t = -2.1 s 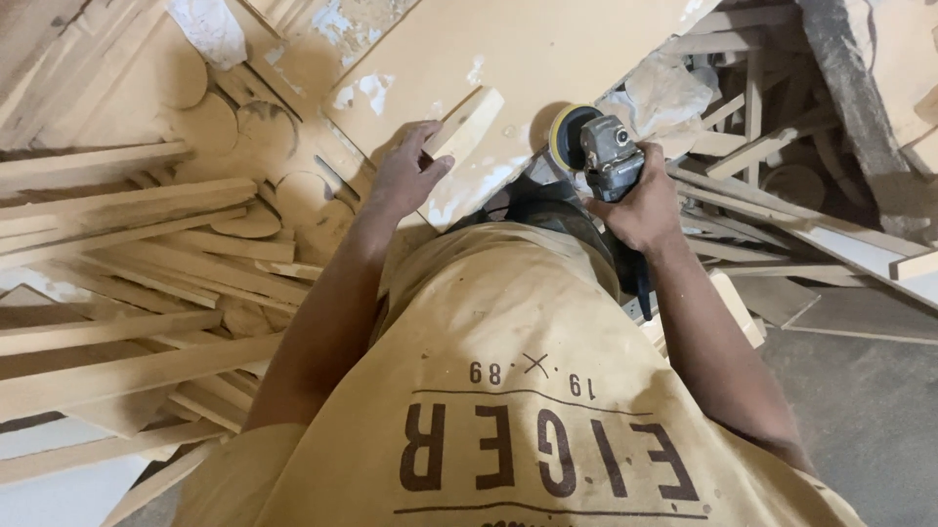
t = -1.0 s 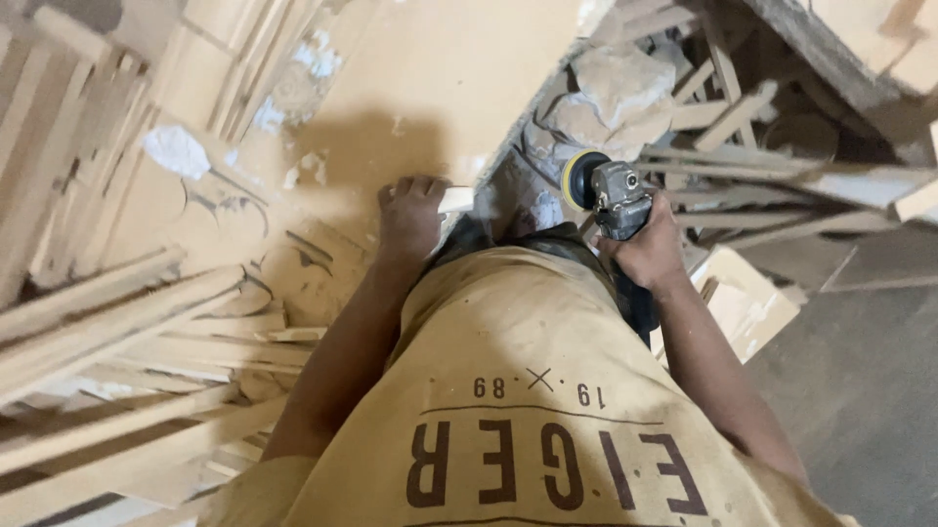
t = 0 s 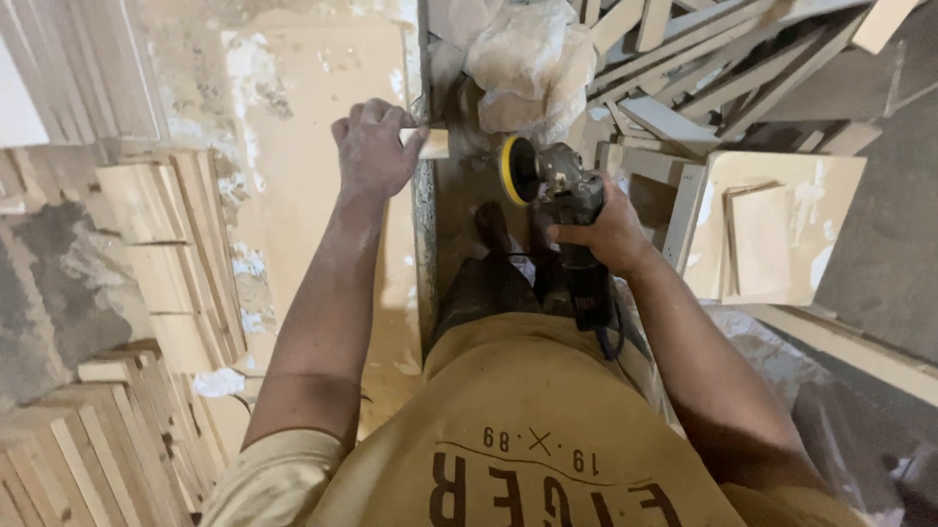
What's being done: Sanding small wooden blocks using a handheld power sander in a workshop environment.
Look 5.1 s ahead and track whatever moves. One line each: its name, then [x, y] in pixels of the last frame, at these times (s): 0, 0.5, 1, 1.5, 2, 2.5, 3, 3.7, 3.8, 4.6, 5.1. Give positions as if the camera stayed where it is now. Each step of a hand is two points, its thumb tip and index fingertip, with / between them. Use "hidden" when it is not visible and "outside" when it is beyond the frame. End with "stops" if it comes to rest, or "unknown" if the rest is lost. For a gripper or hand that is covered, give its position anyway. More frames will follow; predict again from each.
angle grinder with yellow sanding disc: [572, 202] [511, 197] [494, 188] [493, 194] [496, 190] [503, 203] [597, 252] [591, 271] [584, 266] [592, 254] [535, 269]
small wooden block with a dark knot: [410, 143] [408, 145] [411, 145] [415, 144] [411, 144] [411, 144] [421, 164] [416, 234] [409, 286] [386, 258] [389, 262]
left hand: [428, 132]/[408, 129] [387, 89]/[384, 105] [389, 89]/[385, 103] [393, 91]/[385, 98] [386, 91]/[384, 106] [392, 93]/[385, 106] [433, 134]/[417, 121] [444, 256]/[420, 219] [458, 314]/[420, 263] [357, 271]/[333, 244] [384, 285]/[364, 268]
right hand: [548, 224]/[580, 180] [497, 205]/[508, 185] [480, 204]/[489, 185] [480, 214]/[482, 197] [482, 202]/[490, 171] [481, 217]/[492, 194] [567, 265]/[585, 243] [559, 279]/[582, 260] [554, 273]/[579, 254] [555, 266]/[596, 239] [509, 293]/[541, 248]

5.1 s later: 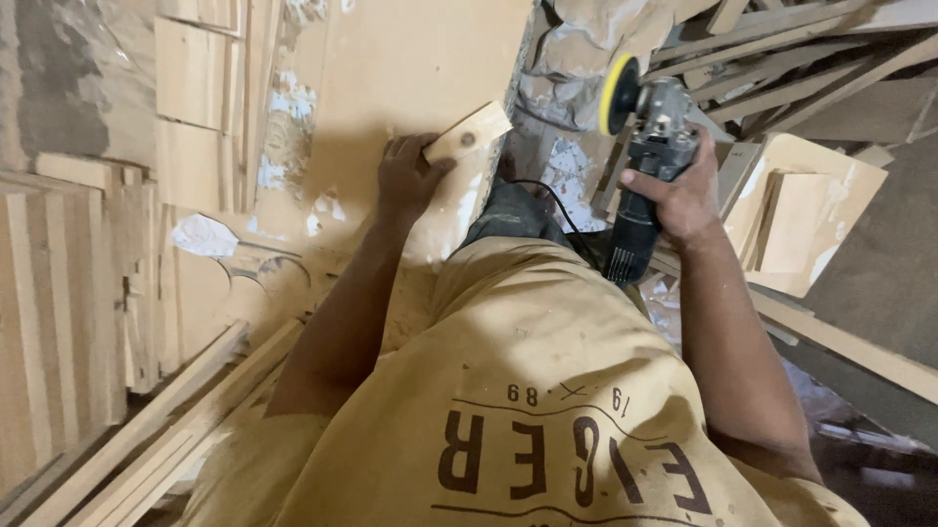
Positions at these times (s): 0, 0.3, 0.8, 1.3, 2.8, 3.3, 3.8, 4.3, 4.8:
angle grinder with yellow sanding disc: [657, 154] [555, 147] [499, 156] [498, 145] [528, 142] [541, 134] [570, 122] [595, 131] [538, 124]
small wooden block with a dark knot: [467, 135] [462, 141] [453, 148] [453, 147] [465, 135] [471, 132] [469, 130] [471, 126] [465, 134]
right hand: [620, 176]/[668, 135] [538, 199]/[578, 130] [499, 204]/[523, 140] [502, 195]/[524, 135] [531, 188]/[554, 123] [539, 184]/[567, 116] [565, 174]/[595, 103] [582, 181]/[614, 110] [547, 177]/[557, 101]

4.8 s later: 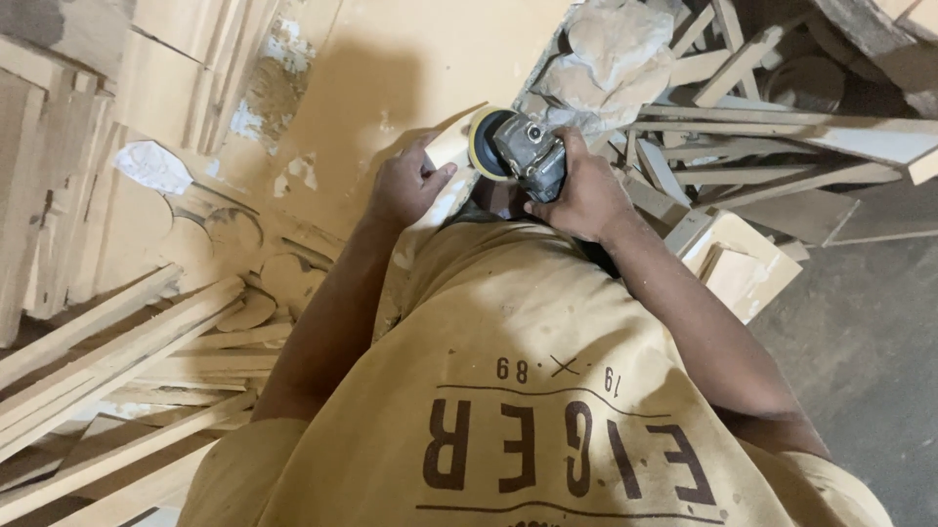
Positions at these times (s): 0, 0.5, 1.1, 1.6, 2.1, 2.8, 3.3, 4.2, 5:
angle grinder with yellow sanding disc: [531, 155] [535, 156] [563, 161] [496, 154] [491, 147] [517, 150] [486, 160] [485, 158] [547, 159]
small wooden block with a dark knot: [459, 141] [455, 137] [448, 131] [436, 137] [434, 140] [445, 135] [438, 136] [439, 135] [449, 131]
left hand: [454, 165]/[440, 134] [444, 167]/[433, 134] [442, 159]/[423, 120] [422, 165]/[409, 131] [427, 164]/[415, 139] [425, 165]/[413, 137] [427, 163]/[413, 137] [425, 161]/[413, 134] [426, 164]/[414, 127]
right hand: [527, 206]/[553, 138] [530, 206]/[558, 145] [548, 200]/[587, 147] [495, 205]/[520, 140] [497, 198]/[521, 136] [517, 199]/[546, 137] [493, 207]/[512, 144] [495, 208]/[514, 143] [536, 205]/[571, 145]

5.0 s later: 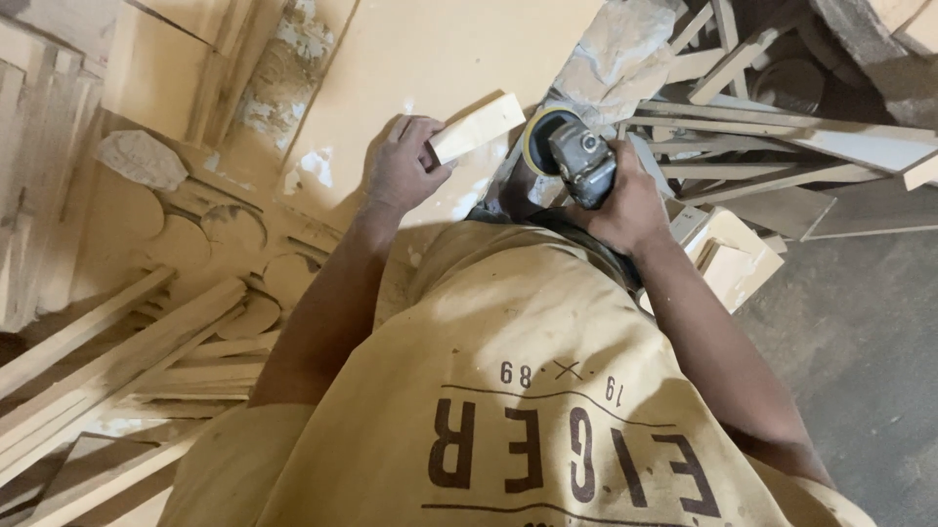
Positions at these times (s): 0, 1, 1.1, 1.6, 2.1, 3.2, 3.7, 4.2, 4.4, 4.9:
angle grinder with yellow sanding disc: [580, 161] [547, 132] [556, 128] [601, 141] [533, 152] [532, 165] [530, 162] [592, 162] [550, 155] [544, 146]
small wooden block with a dark knot: [476, 129] [464, 122] [467, 120] [464, 112] [467, 140] [472, 136] [471, 137] [475, 123] [467, 122] [464, 122]
left hand: [450, 162]/[440, 123] [453, 161]/[437, 123] [452, 161]/[437, 124] [449, 150]/[433, 108] [460, 168]/[451, 127] [460, 167]/[453, 124] [461, 166]/[452, 125] [446, 141]/[438, 116] stops
right hand: [568, 208]/[605, 148] [542, 187]/[574, 119] [549, 180]/[581, 116] [579, 191]/[626, 130] [532, 204]/[562, 142] [529, 216]/[559, 154] [529, 212]/[557, 148] [574, 205]/[620, 154] [536, 206]/[574, 143] [535, 199]/[571, 132]

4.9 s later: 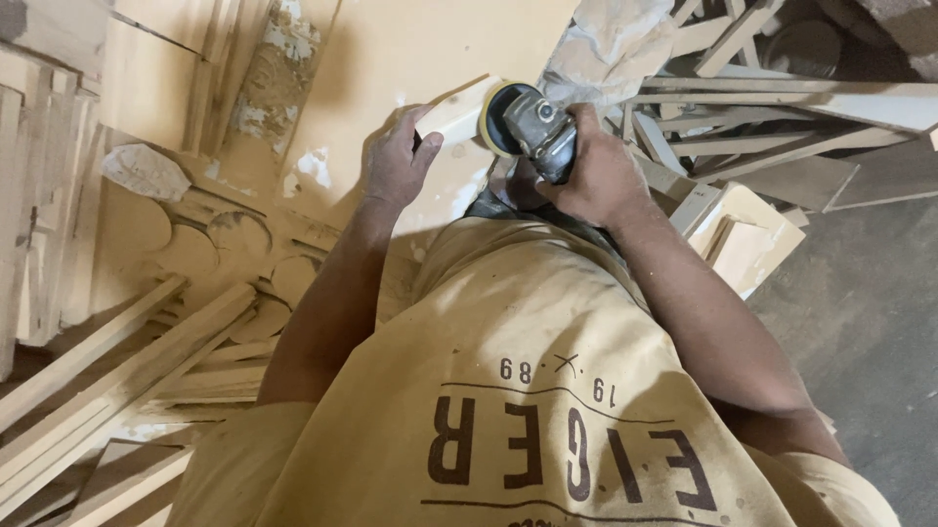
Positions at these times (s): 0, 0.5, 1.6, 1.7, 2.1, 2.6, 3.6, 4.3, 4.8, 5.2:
angle grinder with yellow sanding disc: [539, 132] [590, 141] [501, 131] [506, 131] [530, 118] [498, 138] [619, 154] [720, 158] [717, 221] [698, 203]
small wooden block with a dark knot: [457, 113] [462, 113] [449, 123] [450, 122] [458, 117] [447, 123] [470, 107] outside outside outside
left hand: [438, 131]/[429, 105] [442, 147]/[422, 105] [441, 150]/[425, 119] [442, 154]/[426, 119] [447, 154]/[427, 121] [440, 148]/[427, 118] [470, 148]/[445, 94] [910, 148]/[909, 97] outside outside
right hand: [534, 187]/[567, 115] [568, 187]/[615, 130] [513, 185]/[532, 116] [517, 183]/[538, 116] [538, 168]/[558, 103] [515, 188]/[530, 121] [601, 200]/[645, 144] [682, 183]/[745, 143] [681, 204]/[741, 152] [658, 233]/[722, 202]

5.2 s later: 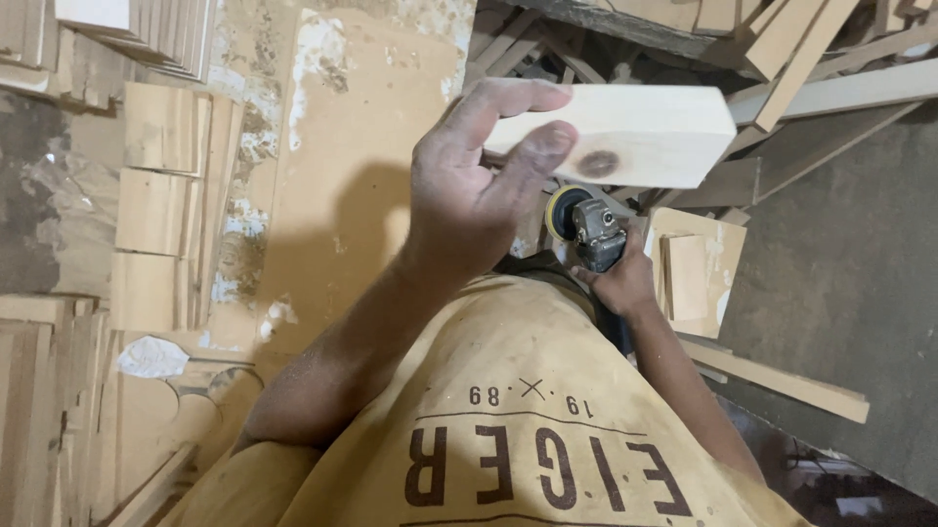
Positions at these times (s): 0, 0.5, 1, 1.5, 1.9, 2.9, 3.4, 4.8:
angle grinder with yellow sanding disc: [595, 234] [595, 235] [584, 229] [592, 212] [625, 183] [632, 169] [648, 149] [602, 212]
small wooden block with a dark knot: [608, 135] [517, 142] [453, 141] [443, 81] outside outside outside hidden
small plain wooden block: hidden hidden hidden hidden outside outside outside [457, 110]
left hand: [555, 131]/[559, 103] [496, 161]/[478, 132] [415, 152]/[409, 140] [415, 96]/[423, 119] outside outside outside [439, 99]/[436, 93]
right hand: [573, 269]/[616, 227] [575, 269]/[617, 231] [565, 265]/[603, 226] [580, 244]/[608, 214] [621, 215]/[642, 175] [631, 196]/[645, 168] [646, 176]/[666, 131] [597, 243]/[618, 220]

